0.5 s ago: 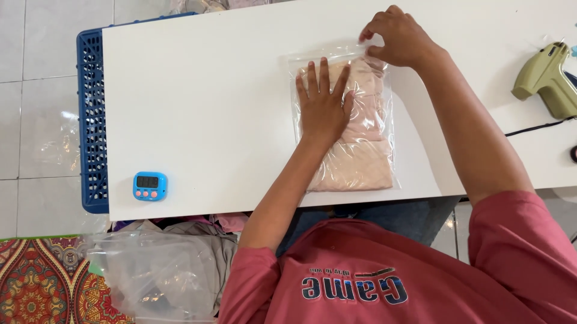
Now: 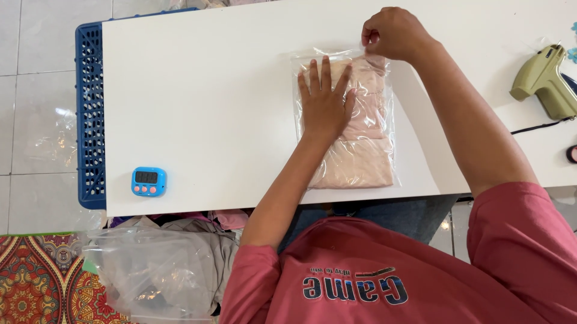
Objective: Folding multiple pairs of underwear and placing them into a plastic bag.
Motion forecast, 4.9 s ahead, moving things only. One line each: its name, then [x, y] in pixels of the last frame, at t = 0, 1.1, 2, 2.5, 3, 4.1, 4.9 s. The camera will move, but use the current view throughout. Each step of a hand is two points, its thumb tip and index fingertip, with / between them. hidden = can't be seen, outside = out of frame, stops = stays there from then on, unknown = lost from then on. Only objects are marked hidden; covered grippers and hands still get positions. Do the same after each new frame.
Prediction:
right hand: [374, 47]/[368, 47] [368, 56]/[376, 64] [388, 50]/[381, 51] [391, 47]/[385, 47] [386, 48]/[383, 53] [360, 49]/[360, 52] [348, 49]/[349, 54]

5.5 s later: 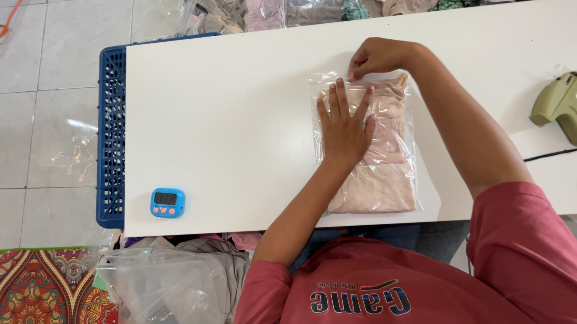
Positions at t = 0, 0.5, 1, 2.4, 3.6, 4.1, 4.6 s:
clear zip bag of folded beige and pink underwear: [366, 144] [366, 144] [368, 145] [367, 143] [380, 157] [378, 163] [388, 125]
left hand: [373, 114]/[371, 87] [374, 113]/[370, 87] [374, 113]/[369, 86] [377, 112]/[358, 81] [346, 138]/[321, 102] [355, 175]/[327, 122] [282, 84]/[286, 68]
right hand: [354, 78]/[356, 82] [347, 78]/[346, 82] [329, 82]/[337, 85] [322, 64]/[311, 62] [424, 147]/[418, 120] [423, 162]/[417, 134] [415, 125]/[410, 84]

